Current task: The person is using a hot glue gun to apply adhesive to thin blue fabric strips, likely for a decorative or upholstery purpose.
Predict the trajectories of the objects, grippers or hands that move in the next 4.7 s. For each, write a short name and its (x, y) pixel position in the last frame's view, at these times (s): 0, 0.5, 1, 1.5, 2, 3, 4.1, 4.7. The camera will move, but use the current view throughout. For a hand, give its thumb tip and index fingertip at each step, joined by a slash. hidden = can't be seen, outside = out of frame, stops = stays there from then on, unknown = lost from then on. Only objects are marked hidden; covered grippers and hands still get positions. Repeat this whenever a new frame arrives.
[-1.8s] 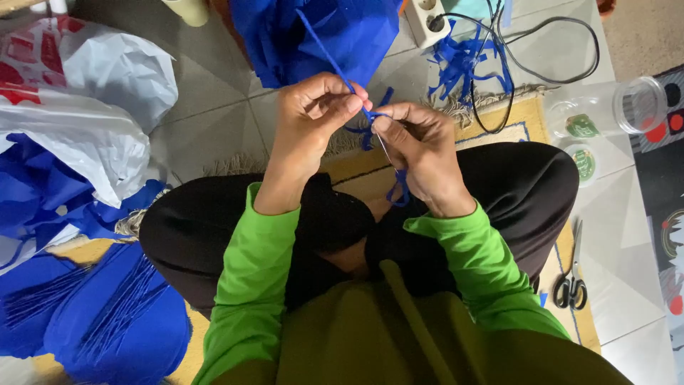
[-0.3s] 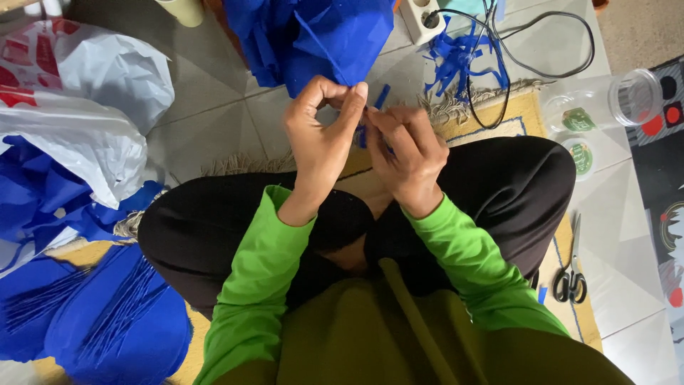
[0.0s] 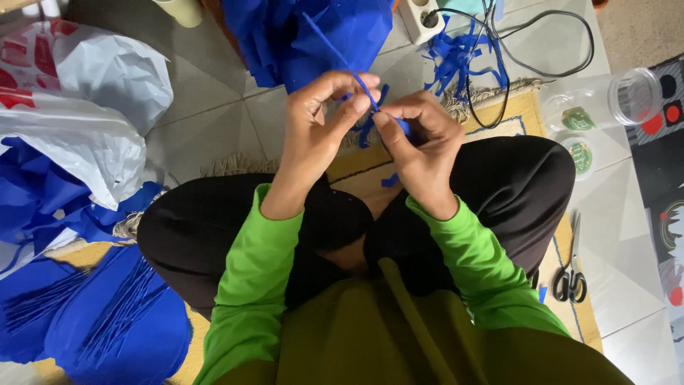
thin wire wrapped in blue fabric strip: (366, 92) (354, 96) (352, 102) (358, 95) (370, 106) (355, 97) (355, 96) (368, 105)
left hand: (368, 97)/(372, 92) (359, 91)/(356, 111) (356, 98)/(354, 112) (366, 93)/(353, 106) (340, 85)/(348, 65) (361, 96)/(349, 114) (360, 94)/(365, 102) (376, 106)/(378, 112)
right hand: (378, 113)/(380, 116) (380, 114)/(371, 116) (374, 114)/(373, 120) (375, 119)/(379, 117) (379, 119)/(382, 126) (371, 123)/(370, 115) (398, 107)/(387, 91) (376, 118)/(375, 112)

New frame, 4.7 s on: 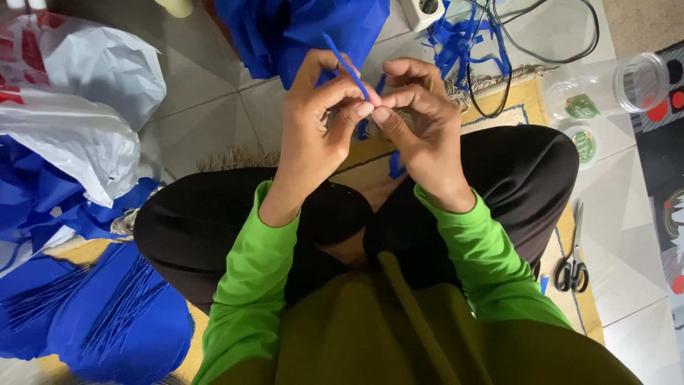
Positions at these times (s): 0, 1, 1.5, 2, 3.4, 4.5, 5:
thin wire wrapped in blue fabric strip: (366, 96) (336, 83) (354, 88) (347, 97) (348, 87) (359, 102) (361, 91)
left hand: (373, 97)/(376, 103) (341, 83)/(342, 86) (360, 90)/(355, 103) (356, 98)/(356, 106) (359, 89)/(348, 101) (360, 97)/(365, 106) (362, 83)/(354, 93)
right hand: (374, 109)/(372, 103) (417, 82)/(419, 62) (366, 118)/(365, 103) (371, 108)/(368, 119) (373, 114)/(372, 120) (375, 119)/(373, 125) (371, 113)/(374, 111)

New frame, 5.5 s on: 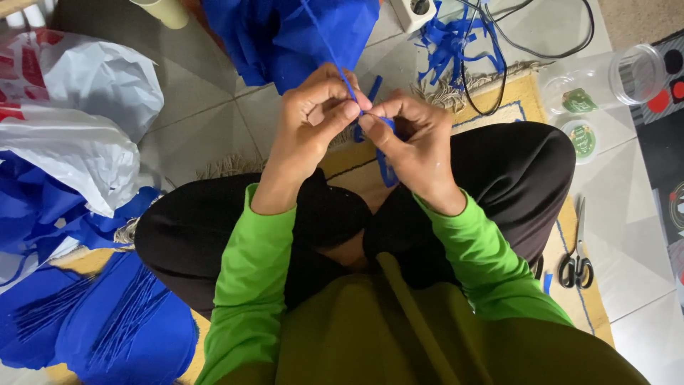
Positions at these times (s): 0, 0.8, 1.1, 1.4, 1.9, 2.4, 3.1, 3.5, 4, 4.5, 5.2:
left hand: (361, 106)/(369, 108) (352, 90)/(343, 96) (357, 86)/(343, 105) (359, 103)/(375, 98) (355, 95)/(349, 97) (367, 104)/(380, 85) (357, 100)/(355, 103) (364, 90)/(352, 101) (355, 110)/(362, 115) (362, 91)/(356, 104) (358, 111)/(365, 113)
right hand: (362, 115)/(369, 124) (365, 117)/(361, 110) (363, 116)/(362, 110) (362, 118)/(367, 127) (372, 115)/(365, 120) (364, 115)/(371, 124) (368, 120)/(358, 121) (365, 114)/(369, 124) (371, 123)/(363, 127) (361, 120)/(364, 116) (373, 122)/(367, 126)

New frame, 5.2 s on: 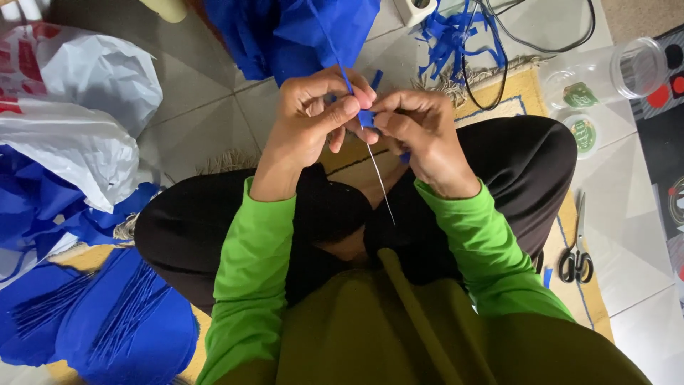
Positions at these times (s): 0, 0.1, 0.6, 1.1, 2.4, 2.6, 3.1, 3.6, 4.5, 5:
thin wire wrapped in blue fabric strip: (352, 94) (352, 94) (361, 87) (348, 93) (357, 99) (354, 94) (352, 78) (348, 80) (282, 47) (275, 39)
left hand: (360, 103)/(367, 106) (360, 102)/(366, 105) (366, 85)/(357, 99) (356, 101)/(362, 103) (362, 105)/(371, 104) (359, 97)/(362, 103) (358, 74)/(352, 81) (359, 89)/(360, 89) (296, 61)/(300, 72) (295, 55)/(297, 65)
right hand: (374, 115)/(369, 119) (373, 112)/(368, 117) (369, 105)/(369, 107) (375, 116)/(370, 119) (368, 118)/(366, 127) (368, 115)/(364, 122) (364, 108)/(364, 97) (361, 102)/(362, 106) outside unknown

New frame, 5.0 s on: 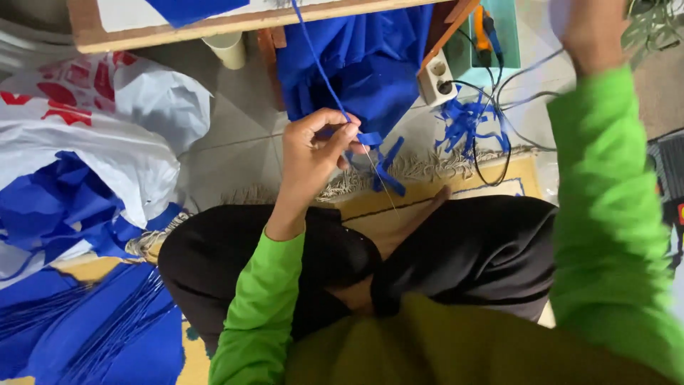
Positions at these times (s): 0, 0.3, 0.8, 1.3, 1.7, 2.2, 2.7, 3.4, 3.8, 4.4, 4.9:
thin wire wrapped in blue fabric strip: (342, 111) (338, 113) (342, 119) (354, 125) (357, 127) (353, 126) (359, 129) stops
orange hot glue gun: hidden (591, 94) (438, 173) (439, 173) (440, 174) (438, 175) (441, 175) stops
left hand: (356, 125)/(355, 133) (352, 125)/(352, 129) (350, 122)/(348, 126) (361, 128)/(361, 134) (364, 129)/(365, 136) (361, 128)/(361, 133) (366, 130)/(366, 137) stops

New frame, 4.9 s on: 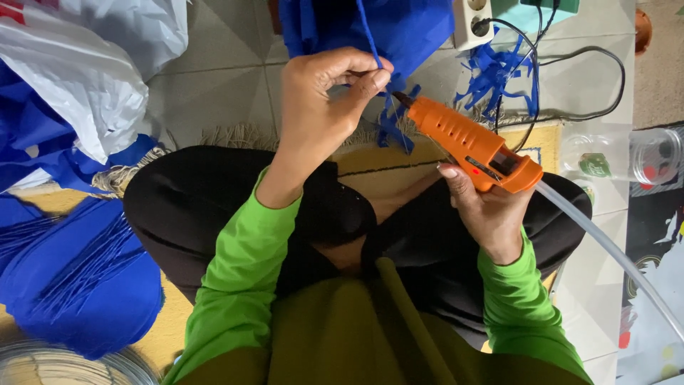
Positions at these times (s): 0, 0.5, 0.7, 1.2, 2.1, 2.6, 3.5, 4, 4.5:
thin wire wrapped in blue fabric strip: (381, 66) (377, 64) (375, 63) (365, 64) (380, 65) (382, 65) (364, 65) (359, 54) (371, 59)
orange hot glue gun: (472, 143) (470, 143) (469, 144) (504, 148) (477, 148) (478, 147) (623, 116) hidden hidden
left hand: (389, 70)/(389, 78) (386, 67)/(385, 76) (385, 66)/(383, 74) (375, 65)/(371, 75) (392, 76)/(388, 82) (394, 74)/(389, 83) (375, 69)/(373, 71) (381, 76)/(381, 78) (388, 79)/(391, 77)
right hand: (444, 165)/(458, 181) (443, 166)/(455, 179) (444, 166)/(456, 175) (480, 170)/(486, 153) (441, 165)/(461, 140) (443, 166)/(458, 136) (567, 146)/(595, 112) unknown

